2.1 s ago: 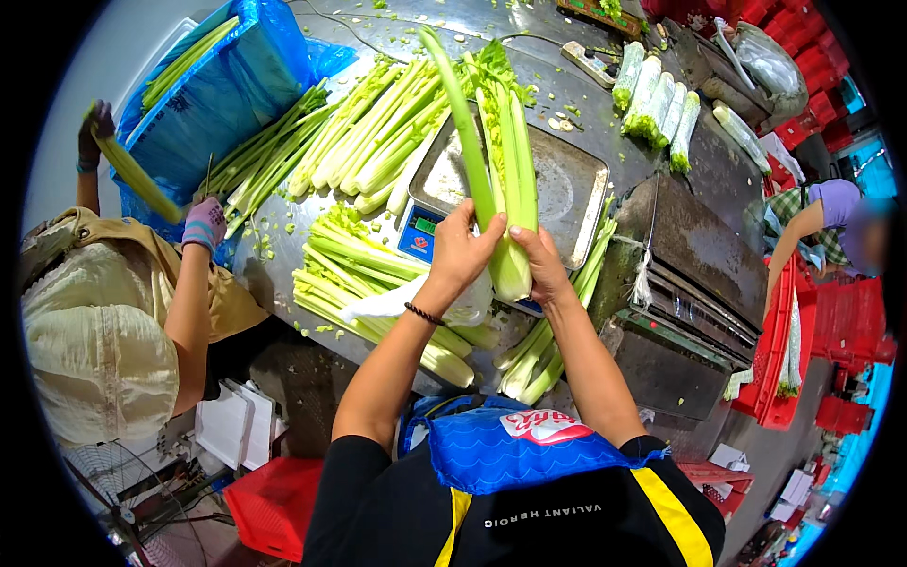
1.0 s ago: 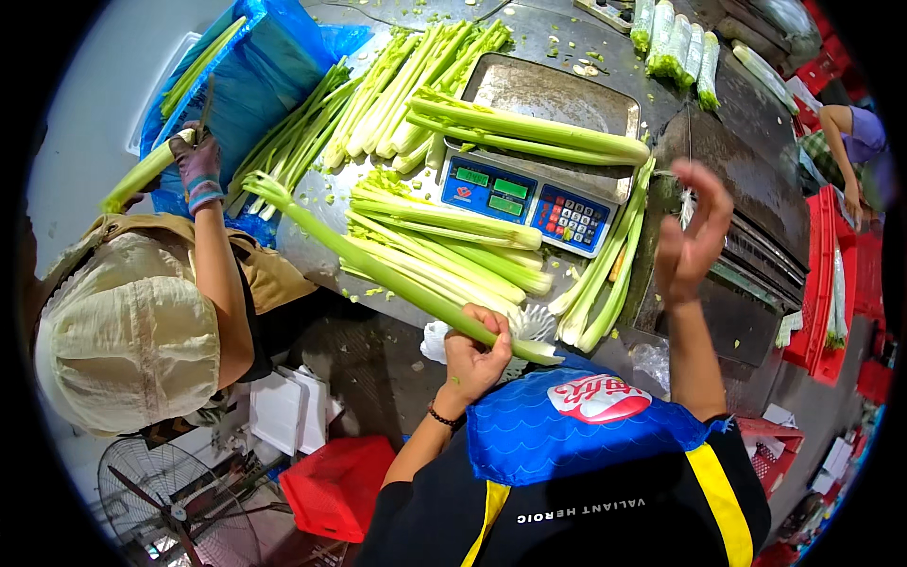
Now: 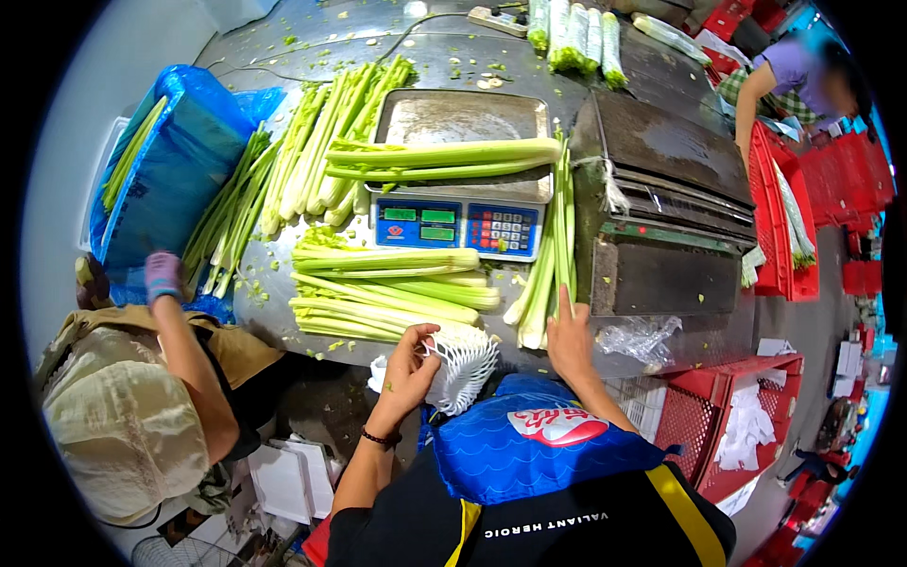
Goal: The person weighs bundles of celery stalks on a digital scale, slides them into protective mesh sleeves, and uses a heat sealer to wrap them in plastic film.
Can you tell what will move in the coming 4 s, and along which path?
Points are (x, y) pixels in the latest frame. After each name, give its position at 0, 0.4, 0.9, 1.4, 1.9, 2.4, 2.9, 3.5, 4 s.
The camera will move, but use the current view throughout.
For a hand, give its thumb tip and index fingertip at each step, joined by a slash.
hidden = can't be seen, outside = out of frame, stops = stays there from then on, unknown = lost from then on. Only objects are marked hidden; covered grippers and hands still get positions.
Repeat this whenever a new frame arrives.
leafy celery bunch: (446, 157) (428, 157) (505, 105) (646, 254) (735, 296) (769, 313) (663, 218) (672, 201) (741, 182)
white foam mesh sleeve: (453, 369) (403, 334) (355, 267) (435, 183) (604, 274) (675, 269) (649, 213) (678, 217) (742, 188)
left hand: (441, 356)/(435, 331) (352, 333)/(346, 333) (334, 264)/(315, 256) (465, 253)/(455, 243) (639, 336)/(649, 325) (650, 310)/(650, 273) (724, 250)/(701, 205) (725, 222)/(700, 188) (751, 189)/(734, 161)
right hand: (550, 322)/(568, 289) (510, 179)/(479, 125) (539, 193)/(499, 155) (585, 244)/(596, 213) (695, 275)/(696, 235) (707, 306)/(728, 270) (741, 250)/(724, 226) (724, 235)/(708, 215) (793, 250)/(822, 213)

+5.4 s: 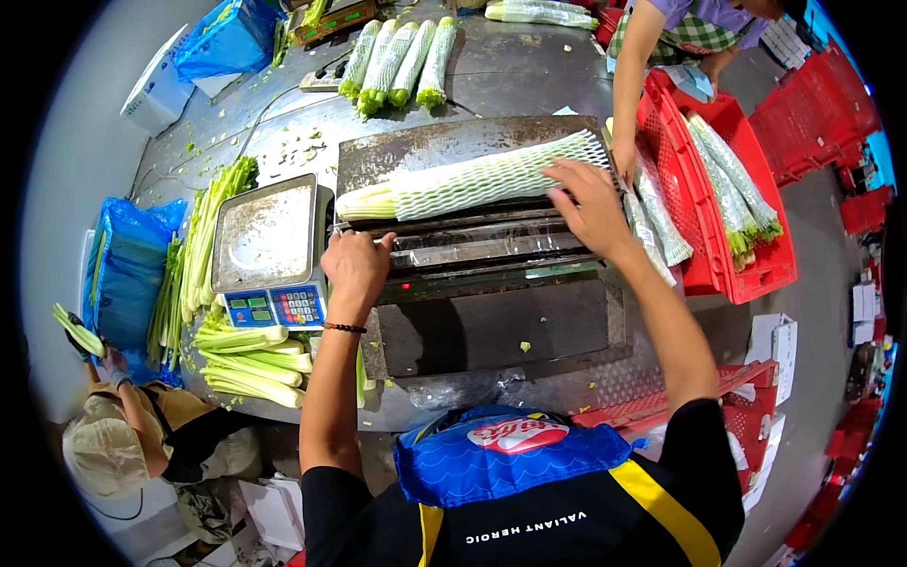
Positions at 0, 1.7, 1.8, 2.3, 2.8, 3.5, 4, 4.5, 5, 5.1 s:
leafy celery bunch: (472, 181) (486, 202) (484, 241) (500, 311) (509, 352) (652, 196) (629, 263) (629, 263) hidden hidden
white foam mesh sleeve: (496, 176) (507, 201) (521, 242) (533, 313) (531, 351) (655, 214) (641, 263) (641, 263) hidden hidden
clear plastic wrapping film: (475, 244) (484, 225) (489, 239) (492, 284) (508, 357) (646, 213) (665, 222) hidden hidden hidden
left hand: (391, 235)/(372, 248) (451, 242)/(458, 190) (452, 276)/(485, 208) (465, 323)/(488, 282) (471, 362)/(502, 317) (523, 356)/(535, 340) (372, 412)/(365, 399) (242, 361)/(237, 340) (238, 380)/(229, 364) (218, 352)/(208, 338)
right hand: (550, 200)/(545, 175) (567, 232)/(522, 193) (574, 267)/(536, 255) (584, 343)/(533, 295) (550, 372)/(520, 336) (650, 214)/(654, 177) (671, 194)/(679, 177) (429, 300)/(422, 286) (289, 345)/(274, 324) (287, 364)/(273, 342)

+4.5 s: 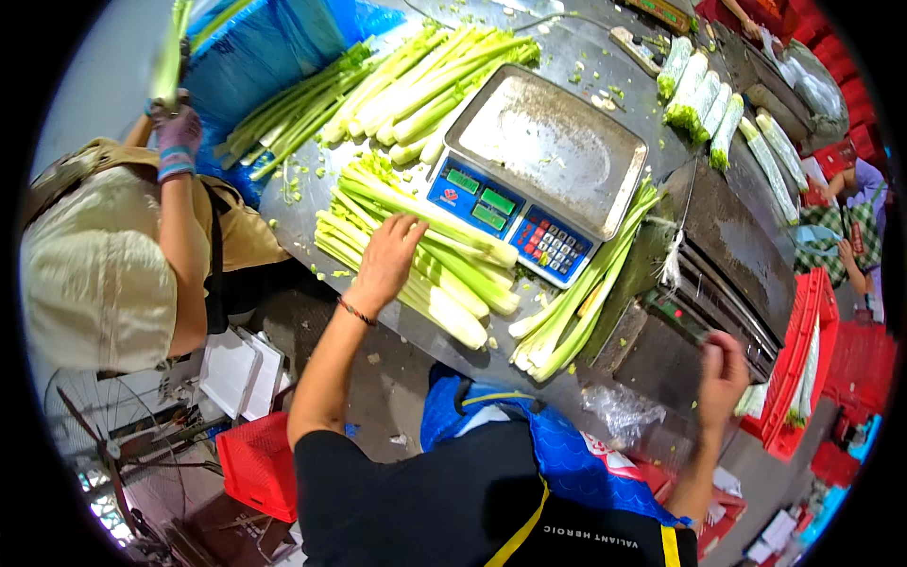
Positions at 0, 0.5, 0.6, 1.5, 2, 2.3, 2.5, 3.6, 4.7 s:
trimmed green celery bunch: (432, 223) (412, 207) (406, 215) (415, 99) (408, 225) (410, 217) (419, 230) (461, 247) (415, 224)
pale celery bunch: (411, 286) (411, 286) (411, 286) (411, 286) (411, 286) (411, 286) (403, 275) (370, 274) (393, 267)
green celery bunch: (446, 258) (446, 258) (446, 258) (446, 258) (446, 258) (408, 245) (410, 247) (424, 252) (396, 236)
left hand: (404, 251)/(424, 226) (390, 273)/(396, 249) (386, 223)/(387, 197) (394, 189)/(401, 176) (435, 326)/(432, 326) (434, 312)/(438, 320) (450, 305)/(445, 310) (419, 309)/(423, 298) (448, 301)/(429, 292)
right hand: (711, 348)/(712, 335) (484, 272)/(480, 237) (474, 293)/(471, 258) (456, 191)/(465, 166) (463, 268)/(451, 223) (459, 305)/(463, 239) (471, 303)/(472, 235) (483, 295)/(468, 242) (444, 279)/(455, 230)

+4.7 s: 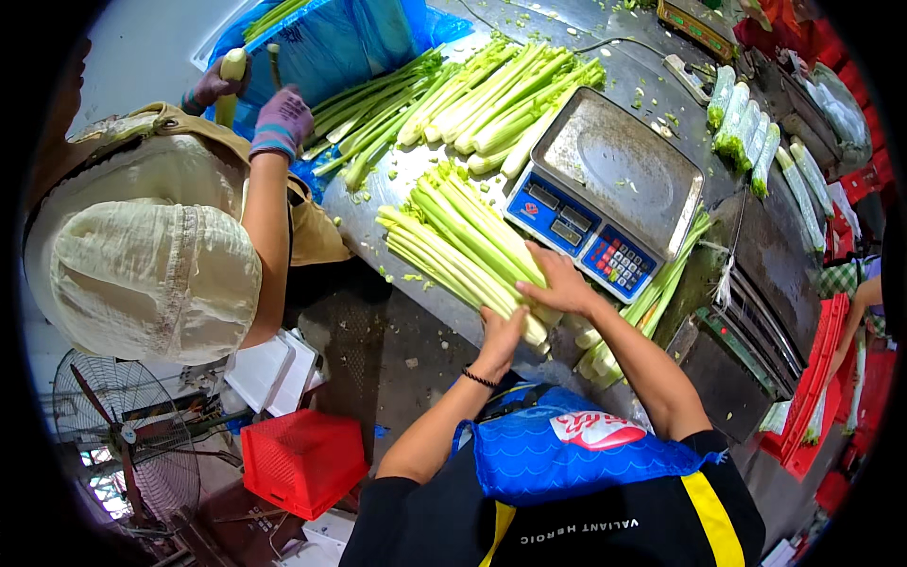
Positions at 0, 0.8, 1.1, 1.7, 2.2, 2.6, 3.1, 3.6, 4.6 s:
trimmed green celery bunch: (496, 234) (537, 256) stops
green celery bunch: (475, 244) (506, 266) stops
long green celery bunch: (522, 113) (522, 113) (522, 113) (528, 106) (521, 96) (542, 104) (656, 169) (601, 141) (611, 163)
left hand: (514, 309)/(492, 300) (456, 123)/(449, 138) (466, 115)/(450, 124) (487, 153)/(475, 137) (484, 112)/(483, 131) (527, 174)/(516, 178) (543, 366)/(554, 344) (523, 361)/(531, 346) (502, 363)/(512, 346)
right hand: (518, 288)/(528, 242) (566, 306)/(568, 286) (563, 290)/(560, 276) (560, 312)/(559, 297) (556, 291)/(554, 280) (545, 135)/(525, 136) (657, 250)/(667, 206) (656, 207)/(660, 161) (703, 219)/(722, 191)

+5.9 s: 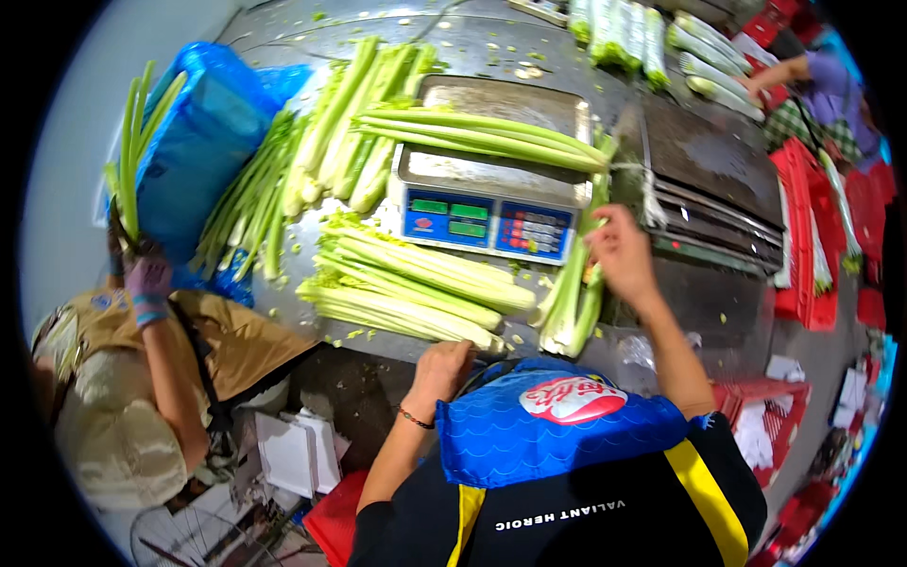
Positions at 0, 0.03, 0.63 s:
single long celery stalk: (591, 283) (591, 283) (602, 244)
left hand: (470, 359)/(472, 348) (470, 358)/(472, 348) (537, 359)/(541, 349)
right hand: (595, 228)/(598, 207) (584, 256)/(588, 235) (576, 322)/(599, 291)

